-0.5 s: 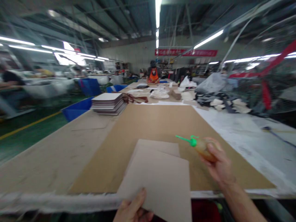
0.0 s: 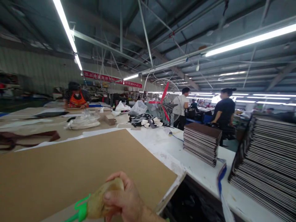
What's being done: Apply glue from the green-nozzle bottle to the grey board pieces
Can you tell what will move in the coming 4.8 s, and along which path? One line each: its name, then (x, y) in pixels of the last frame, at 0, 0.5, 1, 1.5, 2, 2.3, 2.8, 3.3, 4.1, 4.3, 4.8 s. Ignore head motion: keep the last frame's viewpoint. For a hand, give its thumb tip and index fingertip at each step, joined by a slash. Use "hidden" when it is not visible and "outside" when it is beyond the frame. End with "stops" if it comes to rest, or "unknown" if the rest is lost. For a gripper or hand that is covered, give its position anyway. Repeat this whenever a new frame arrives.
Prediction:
glue bottle with green nozzle: (101, 201) (83, 219) outside outside outside outside outside (31, 219) (45, 209) (30, 220) (104, 177)
right hand: (106, 199)/(109, 181) outside/(89, 204) outside outside outside outside outside outside/(26, 219) (32, 221)/(41, 211) outside/(31, 218) (97, 183)/(102, 178)

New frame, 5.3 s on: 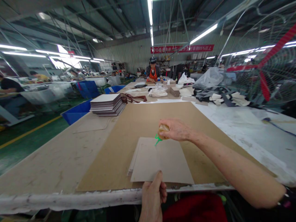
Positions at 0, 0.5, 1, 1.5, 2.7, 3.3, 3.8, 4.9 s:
glue bottle with green nozzle: (163, 131) (189, 130) (189, 132) (195, 139) (217, 166) (210, 154) (224, 172) (207, 151)
right hand: (161, 133)/(162, 130) (185, 132)/(186, 130) (186, 134)/(186, 131) (191, 141)/(191, 139) (210, 167)/(205, 162) (205, 157)/(201, 149) (217, 176)/(209, 167) (202, 153)/(198, 147)

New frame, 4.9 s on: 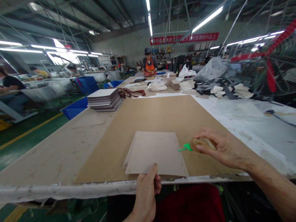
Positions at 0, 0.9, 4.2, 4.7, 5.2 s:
glue bottle with green nozzle: (201, 145) (218, 164) (212, 145) (217, 144) (216, 153)
grey board piece: (156, 153) (154, 153) hidden hidden (65, 141)
right hand: (196, 147)/(193, 141) (212, 166)/(205, 155) (216, 145)/(213, 141) (222, 143)/(217, 140) (217, 148)/(210, 143)

